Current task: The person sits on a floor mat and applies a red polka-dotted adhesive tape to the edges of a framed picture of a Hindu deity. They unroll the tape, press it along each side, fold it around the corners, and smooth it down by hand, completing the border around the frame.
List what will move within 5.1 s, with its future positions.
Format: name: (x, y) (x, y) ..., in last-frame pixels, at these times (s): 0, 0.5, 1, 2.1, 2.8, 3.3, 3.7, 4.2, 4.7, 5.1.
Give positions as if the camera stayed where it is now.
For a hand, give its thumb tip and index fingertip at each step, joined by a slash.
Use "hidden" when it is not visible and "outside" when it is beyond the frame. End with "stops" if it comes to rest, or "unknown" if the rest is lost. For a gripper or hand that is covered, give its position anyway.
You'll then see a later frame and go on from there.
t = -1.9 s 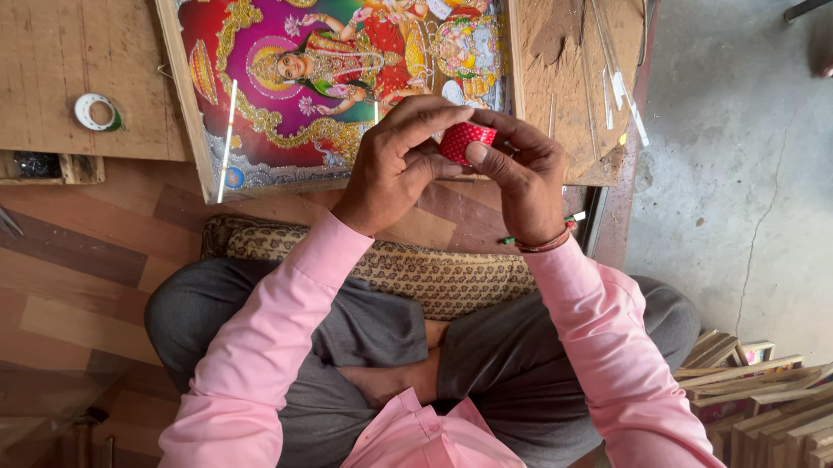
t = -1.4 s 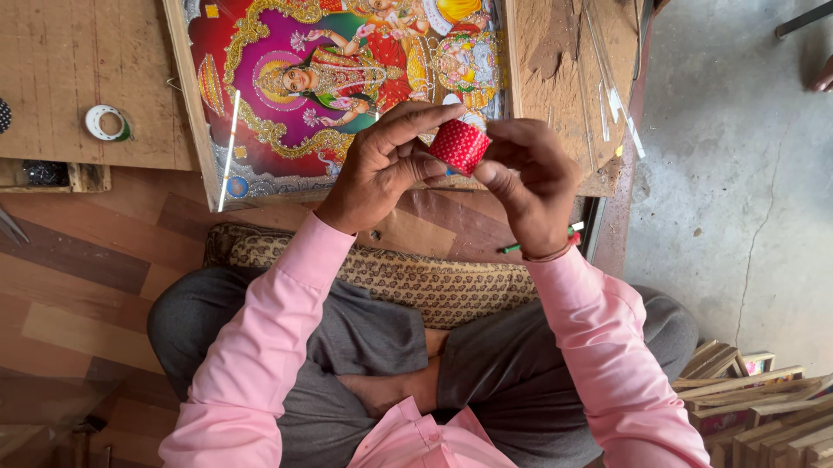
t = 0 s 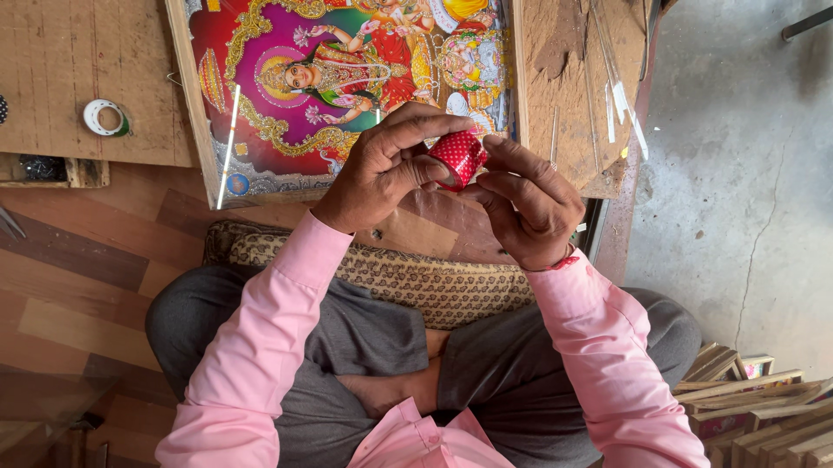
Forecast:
left hand: (447, 174)/(466, 125) (446, 171)/(465, 124) (450, 176)/(466, 121) (446, 175)/(466, 123) (447, 182)/(476, 135) (460, 180)/(469, 142) (452, 157)/(464, 130) (453, 166)/(467, 134) (448, 146)/(463, 130) (447, 142)/(463, 128)
right hand: (466, 189)/(487, 174) (468, 188)/(486, 175) (467, 186)/(485, 174) (495, 166)/(506, 151) (495, 169)/(491, 160) (490, 171)/(490, 164) (498, 164)/(501, 149) (490, 163)/(490, 154) (492, 167)/(496, 156) (486, 160)/(489, 140)

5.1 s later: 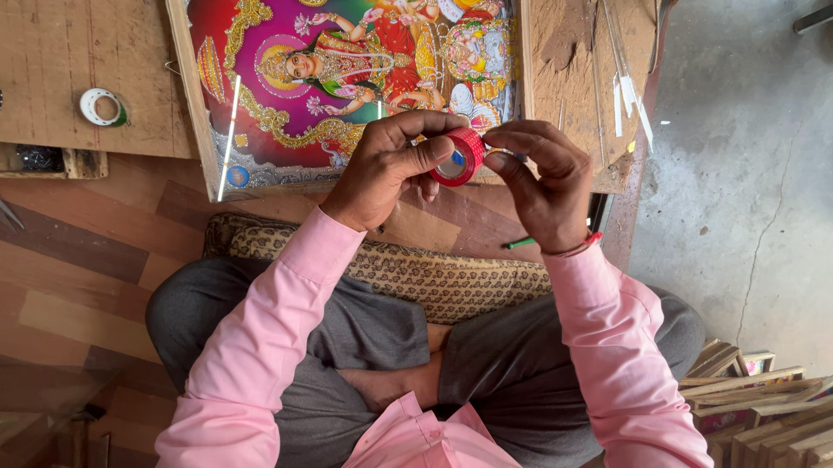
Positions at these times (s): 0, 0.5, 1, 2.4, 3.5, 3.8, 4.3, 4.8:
red polka-dot tape roll: (457, 156) (460, 138) (455, 147) (460, 176) (203, 230) (201, 222) (199, 216) (198, 214)
left hand: (447, 139)/(463, 125) (477, 188)/(442, 113) (469, 188)/(456, 150) (483, 212)/(461, 180) (234, 221)/(206, 206) (235, 213)/(217, 201) (237, 208)/(219, 199) (237, 211)/(218, 194)
right hand: (486, 157)/(489, 137) (492, 149)/(499, 147) (477, 169)/(489, 162) (484, 179)/(486, 176) (538, 169)/(538, 170) stops

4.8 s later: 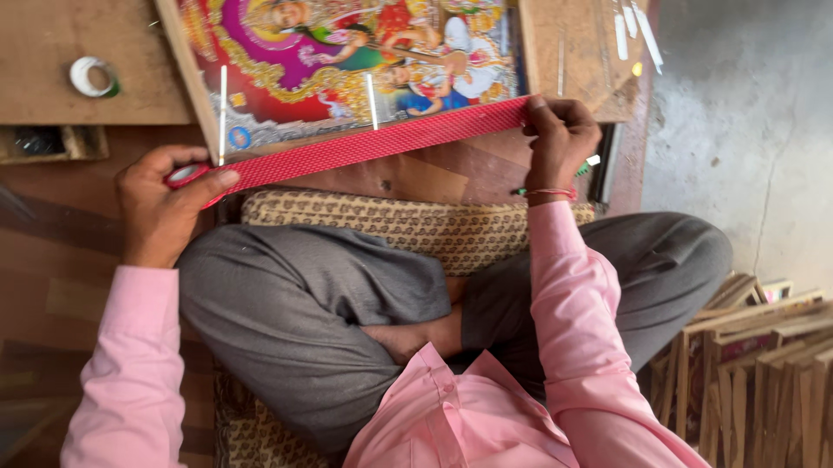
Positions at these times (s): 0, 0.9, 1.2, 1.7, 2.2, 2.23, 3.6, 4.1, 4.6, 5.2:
red polka-dot tape roll: (191, 179) (198, 175) (200, 172) (199, 173) (200, 177) (200, 177) (194, 181) (211, 174) (224, 164) hidden
left hand: (231, 173)/(210, 158) (230, 162)/(213, 154) (233, 161)/(217, 153) (232, 163)/(219, 155) (226, 162)/(220, 151) (226, 162)/(220, 151) (219, 157)/(211, 150) (227, 154)/(217, 140) (247, 159)/(234, 122) (247, 159)/(228, 135)
right hand: (539, 100)/(539, 109) (539, 105)/(541, 120) (539, 104)/(543, 120) (536, 103)/(539, 120) (535, 104)/(554, 103) (534, 104)/(550, 102) (312, 194)/(296, 130) (454, 150)/(514, 96) (496, 107)/(523, 77) (504, 121)/(520, 80)

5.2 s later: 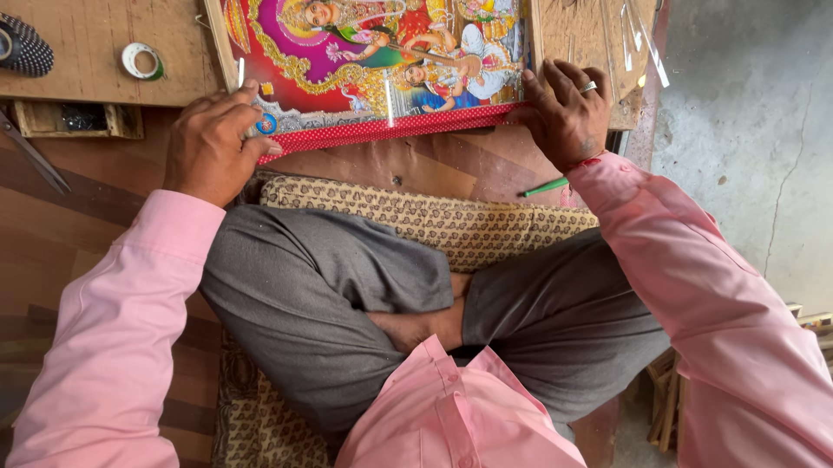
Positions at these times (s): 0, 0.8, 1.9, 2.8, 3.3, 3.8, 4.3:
framed Hindu deity picture: (377, 52) (377, 52) (377, 52) (377, 52) (407, 14) (503, 63) (554, 170)
left hand: (272, 143)/(256, 119) (284, 146)/(253, 112) (266, 145)/(255, 109) (265, 142)/(255, 101) (245, 45)/(231, 59) (383, 137)/(385, 136) (403, 181)/(310, 124)
right hand: (513, 115)/(527, 74) (378, 135)/(390, 45) (313, 146)/(314, 58) (518, 102)/(527, 36) (584, 54)/(596, 18) (555, 123)/(539, 106) (690, 206)/(707, 167)

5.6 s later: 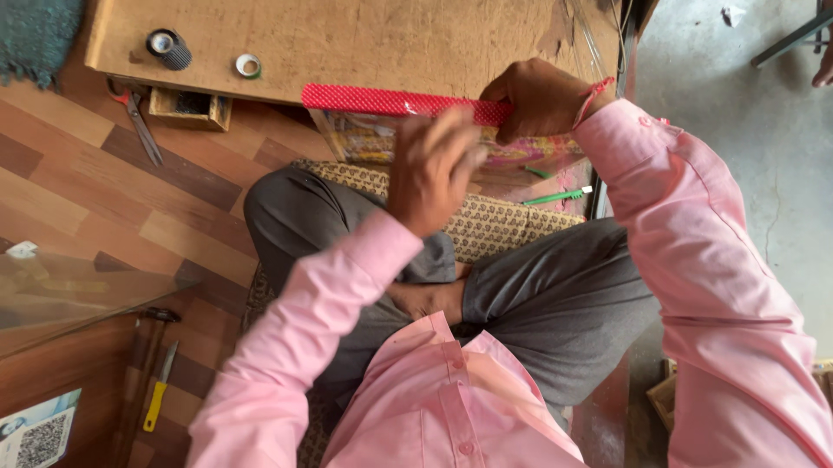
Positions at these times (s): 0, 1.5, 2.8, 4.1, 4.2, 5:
framed Hindu deity picture: (456, 140) (479, 142) (472, 138) (476, 136) stops
left hand: (478, 152)/(469, 136) (429, 37)/(414, 30) (328, 68)/(331, 79) (335, 73)/(335, 74) (336, 73)/(333, 73) (350, 108)/(339, 79)
right hand: (505, 141)/(491, 117) (482, 144)/(485, 113) (390, 97)/(412, 77) (389, 109)/(386, 86) (387, 114)/(387, 91) (392, 132)/(403, 87)

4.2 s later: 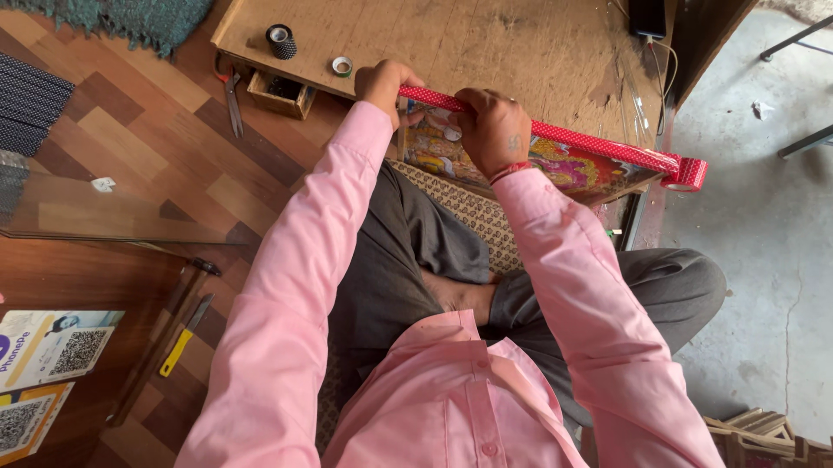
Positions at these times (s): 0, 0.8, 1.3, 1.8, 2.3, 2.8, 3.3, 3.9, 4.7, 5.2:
red polka-dot tape roll: (687, 174) (687, 174) (687, 174) (687, 174) (662, 187) (660, 192) (668, 189) (664, 200) (676, 180) (674, 190)
framed Hindu deity picture: (523, 153) (530, 148) (529, 149) (528, 148) (500, 157) (495, 161) (499, 155) (508, 156) (511, 153) (513, 168)
left hand: (416, 77)/(412, 77) (424, 103)/(421, 78) (446, 119)/(472, 74) (480, 138)/(503, 84) (578, 170)/(618, 147) (595, 178)/(625, 154) (618, 174)/(612, 167) (671, 189)/(675, 174) (538, 145)/(533, 126) (474, 128)/(497, 96)
right hand: (455, 114)/(459, 96) (454, 132)/(472, 95) (456, 126)/(483, 67) (531, 154)/(581, 90) (654, 158)/(651, 162) (648, 161)/(644, 167) (702, 166)/(671, 167) (695, 173)/(674, 175) (682, 158)/(682, 161) (605, 166)/(639, 130)

